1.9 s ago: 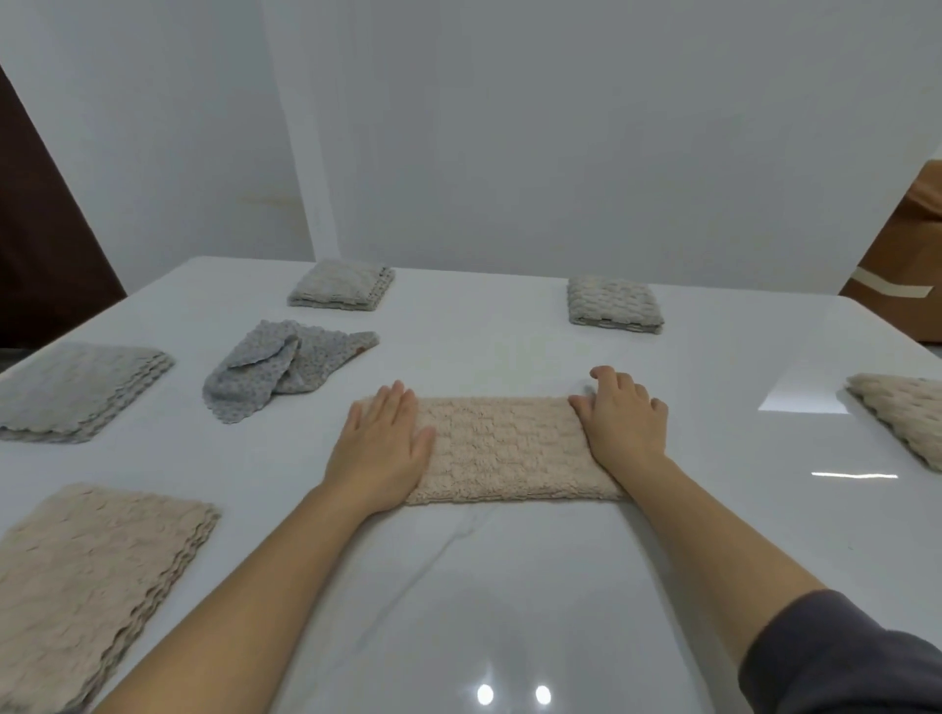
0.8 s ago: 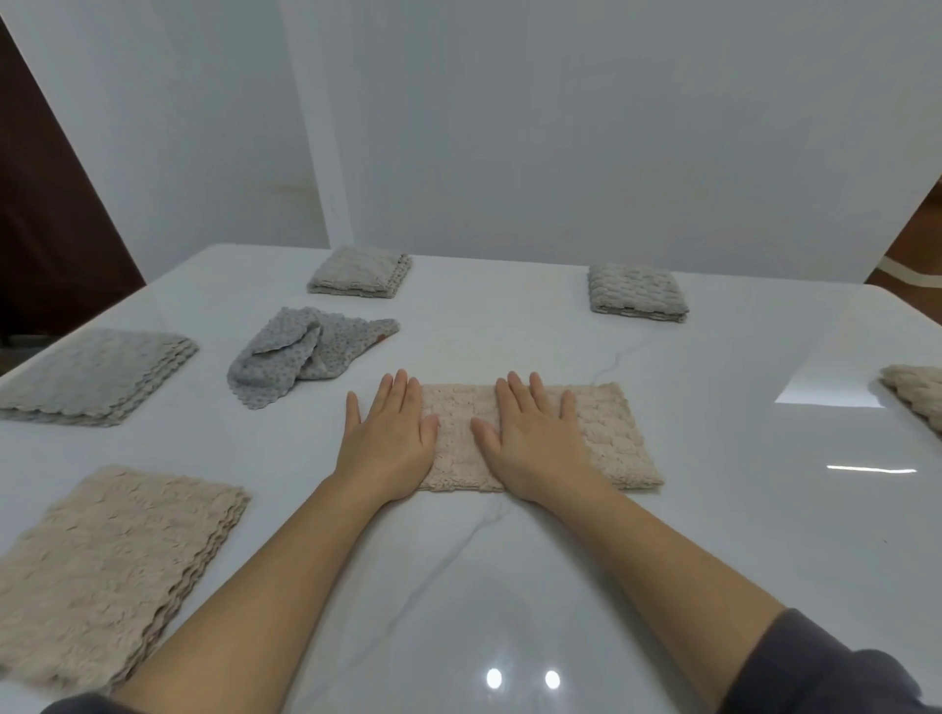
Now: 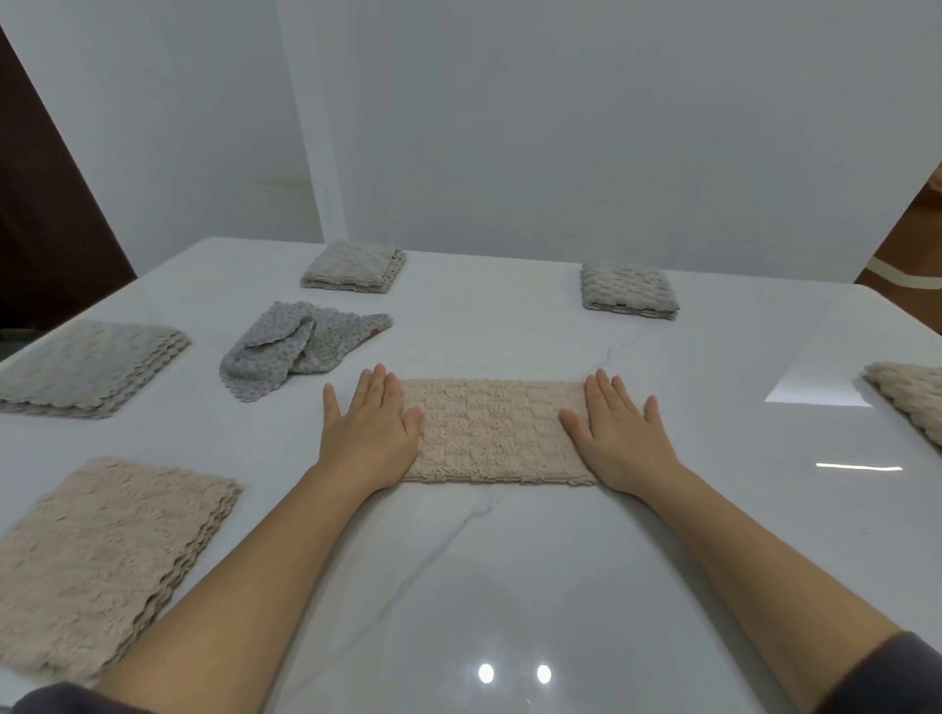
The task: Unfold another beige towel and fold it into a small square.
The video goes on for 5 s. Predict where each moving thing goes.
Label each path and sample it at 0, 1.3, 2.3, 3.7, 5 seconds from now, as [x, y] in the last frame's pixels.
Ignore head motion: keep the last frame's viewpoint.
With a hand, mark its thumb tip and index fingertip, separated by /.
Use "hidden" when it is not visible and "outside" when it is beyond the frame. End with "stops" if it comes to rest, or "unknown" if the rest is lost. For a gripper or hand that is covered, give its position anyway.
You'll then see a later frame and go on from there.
left hand: [409, 402]/[384, 368] [409, 400]/[378, 368] [395, 401]/[369, 371] [388, 409]/[370, 375] [388, 390]/[375, 402]
right hand: [567, 408]/[593, 375] [565, 370]/[586, 360] [551, 402]/[586, 366] [605, 424]/[617, 389] [477, 416]/[482, 374]

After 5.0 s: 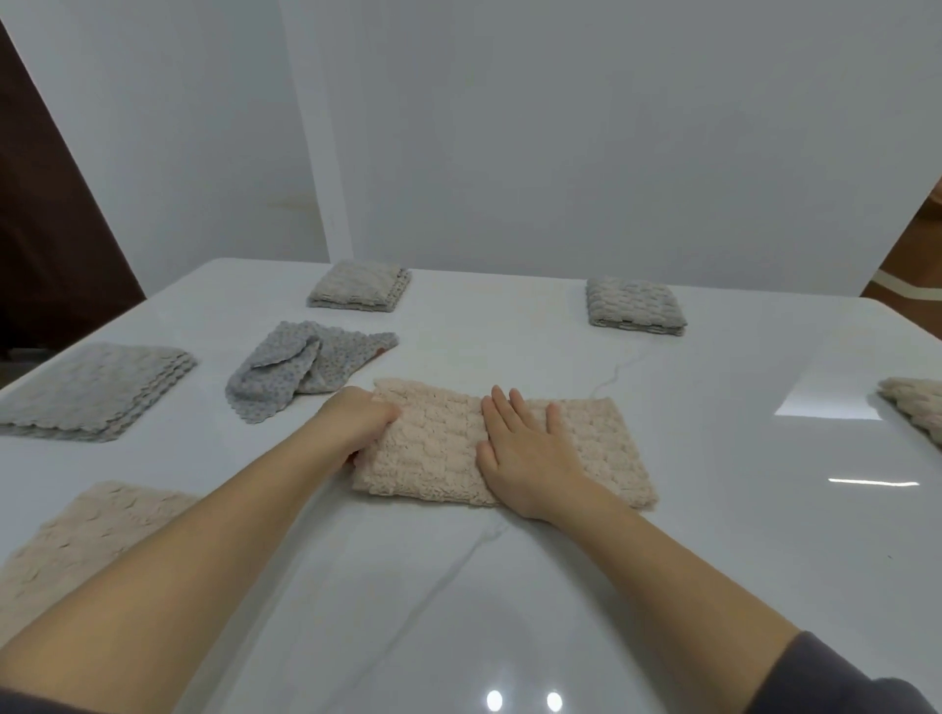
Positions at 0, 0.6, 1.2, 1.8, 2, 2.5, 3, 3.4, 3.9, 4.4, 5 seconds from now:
beige textured towel: [493, 446] [504, 430] [532, 438] [546, 444] [542, 446] [525, 470] [517, 482] [506, 488] [491, 491] [508, 491] [507, 489]
left hand: [394, 410]/[380, 423] [495, 330]/[498, 370] [520, 423]/[495, 383] [535, 431]/[508, 387] [538, 438]/[510, 392] [468, 426]/[472, 406] [482, 458]/[467, 465] [464, 485]/[431, 494] [446, 512]/[414, 517] [515, 443]/[495, 395] [505, 452]/[485, 408]
right hand: [484, 437]/[488, 393] [538, 357]/[473, 368] [589, 370]/[514, 394] [565, 413]/[570, 420] [577, 404]/[577, 381] [539, 394]/[544, 372] [517, 418]/[539, 392] [492, 415]/[497, 387] [471, 419]/[463, 397] [573, 385]/[561, 368] [541, 485]/[528, 433]

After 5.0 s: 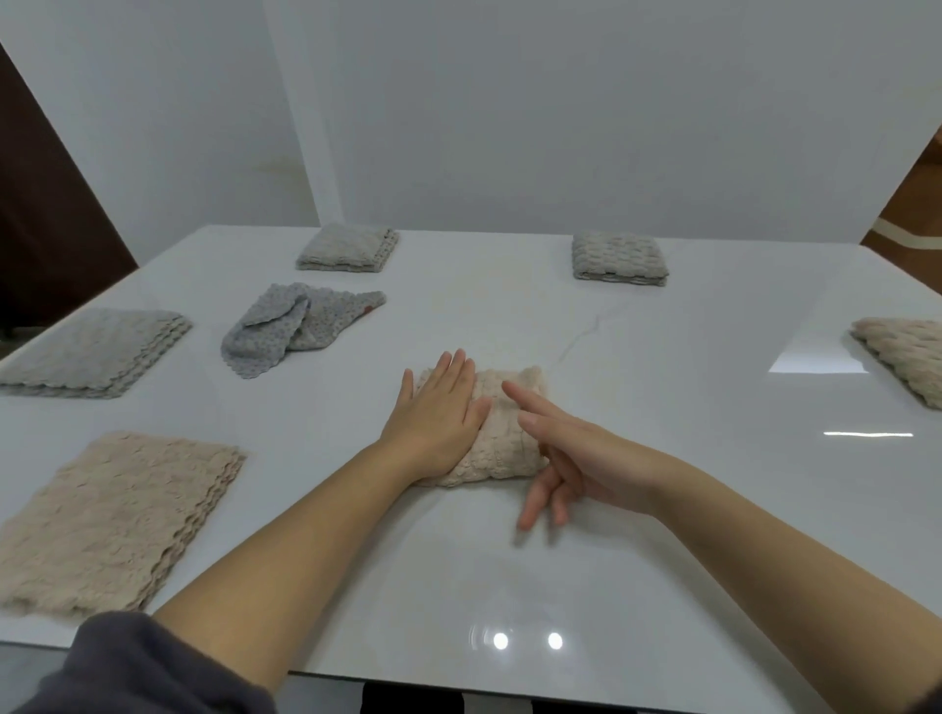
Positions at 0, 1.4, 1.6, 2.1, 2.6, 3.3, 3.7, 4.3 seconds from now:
beige textured towel: [486, 427] [487, 429] [486, 430] [488, 430] [484, 429] [477, 432] [468, 437] [465, 438]
left hand: [485, 396]/[468, 357] [481, 400]/[473, 360] [481, 400]/[473, 361] [482, 400]/[472, 358] [463, 384]/[452, 331] [484, 447]/[464, 362] [371, 391]/[363, 335] [452, 425]/[433, 378]
right hand: [512, 417]/[504, 375] [507, 433]/[488, 397] [507, 431]/[487, 407] [531, 423]/[509, 412] [539, 383]/[529, 353] [488, 402]/[492, 367] [534, 377]/[539, 388] [477, 416]/[485, 372]

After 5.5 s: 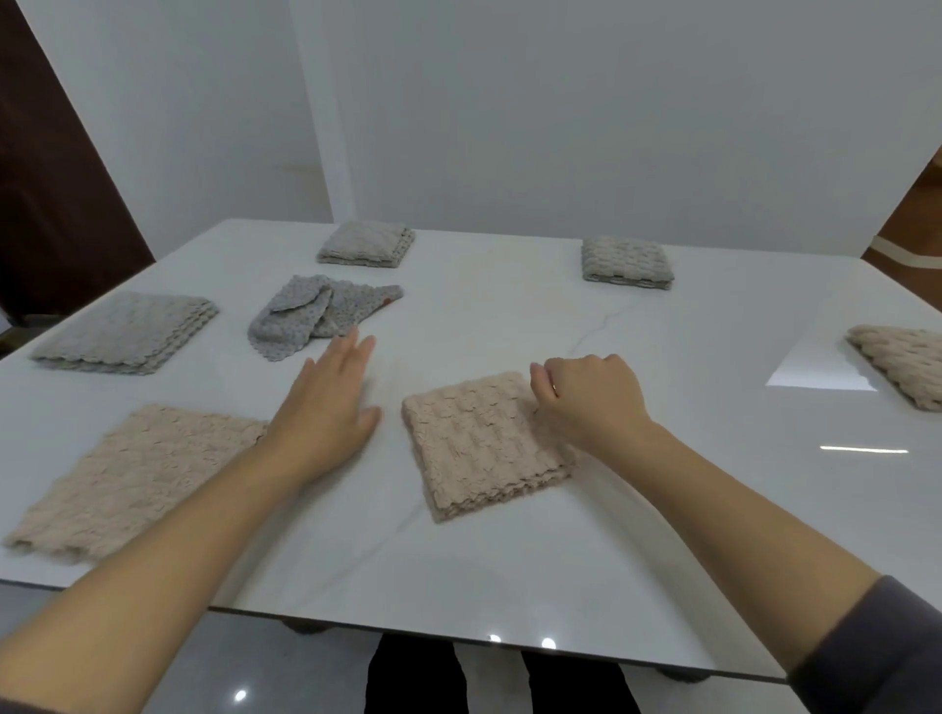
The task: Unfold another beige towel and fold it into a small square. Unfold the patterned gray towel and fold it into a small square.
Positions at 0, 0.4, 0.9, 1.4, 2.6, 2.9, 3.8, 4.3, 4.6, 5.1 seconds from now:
beige textured towel: [484, 443] [481, 443] [485, 443] [491, 472] [508, 497] [554, 507] [766, 561] [760, 566] [717, 557] [717, 557]
left hand: [383, 403]/[367, 334] [474, 427]/[441, 379] [475, 434]/[445, 386] [454, 426]/[421, 436] [472, 461]/[457, 402] [508, 482]/[486, 418] [722, 536]/[666, 462] [710, 537]/[675, 460] [552, 442]/[524, 382] [350, 337]/[335, 303]
right hand: [554, 368]/[564, 395] [498, 419]/[499, 374] [497, 420]/[499, 374] [520, 405]/[518, 364] [501, 446]/[502, 411] [540, 428]/[545, 446] [723, 472]/[704, 460] [705, 488]/[700, 435] [629, 433]/[627, 379] [476, 371]/[485, 338]

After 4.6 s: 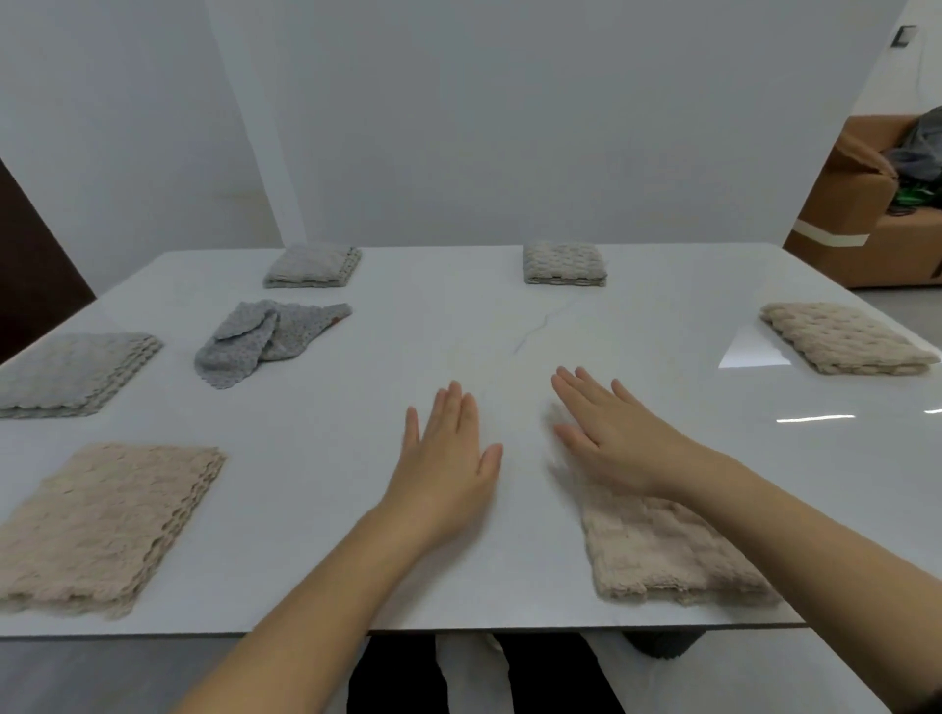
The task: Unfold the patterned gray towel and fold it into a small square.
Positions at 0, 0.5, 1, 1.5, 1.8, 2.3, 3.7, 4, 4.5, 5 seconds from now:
gray patterned towel: [263, 337] [266, 327] [282, 328] [375, 388] [412, 371] [405, 287] [430, 418] [424, 415] [416, 411] [412, 402]
left hand: [491, 436]/[463, 384] [295, 357]/[278, 326] [264, 315]/[278, 330] [356, 256]/[372, 241] [333, 278]/[332, 250] [303, 245]/[308, 239] [382, 381]/[357, 348] [393, 409]/[370, 372] [389, 491]/[374, 479] [321, 461]/[339, 455]
right hand: [560, 421]/[557, 372] [421, 379]/[428, 346] [425, 378]/[429, 353] [369, 330]/[378, 282] [443, 316]/[494, 316] [497, 261]/[498, 254] [467, 369]/[486, 333] [443, 408]/[455, 365] [456, 468]/[454, 432] [505, 425]/[470, 420]

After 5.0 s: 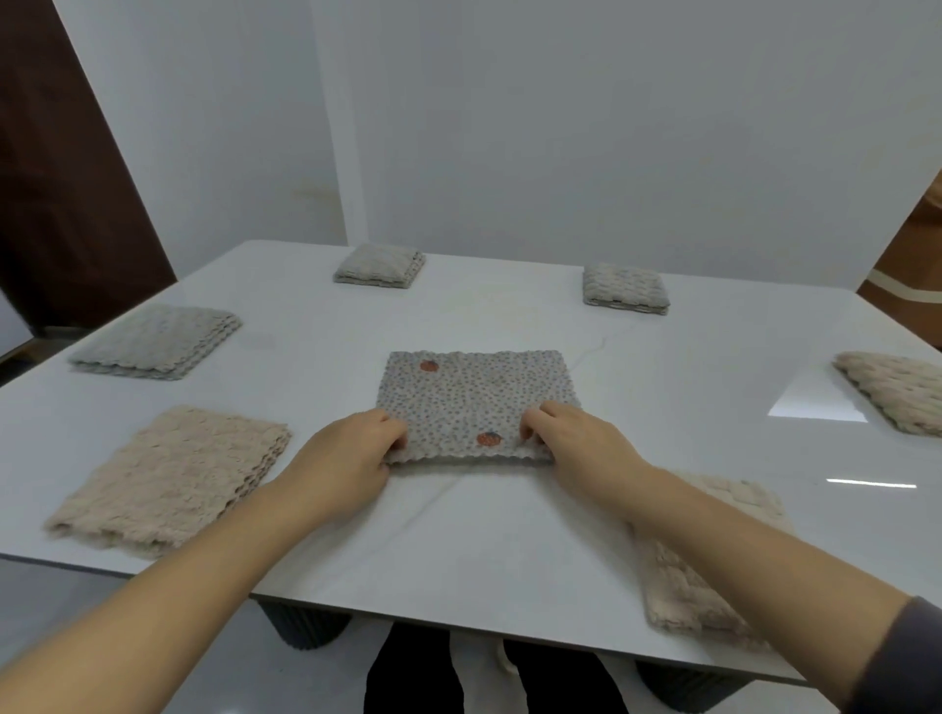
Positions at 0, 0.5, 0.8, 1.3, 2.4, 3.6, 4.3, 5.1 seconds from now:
gray patterned towel: [474, 406] [478, 390] [477, 379] [474, 381] [478, 381] [472, 381] [459, 373] [507, 373]
left hand: [381, 451]/[399, 447] [395, 374]/[379, 395] [395, 341]/[391, 360] [378, 359]/[385, 351] [430, 369]/[407, 340] [421, 369]/[406, 342] [394, 339]/[387, 339] [497, 352]/[484, 324]
right hand: [562, 441]/[527, 431] [564, 365]/[569, 383] [558, 341]/[564, 359] [554, 348]/[555, 349] [548, 348]/[553, 337] [521, 366]/[535, 341] [459, 380]/[470, 352] [505, 345]/[505, 357]

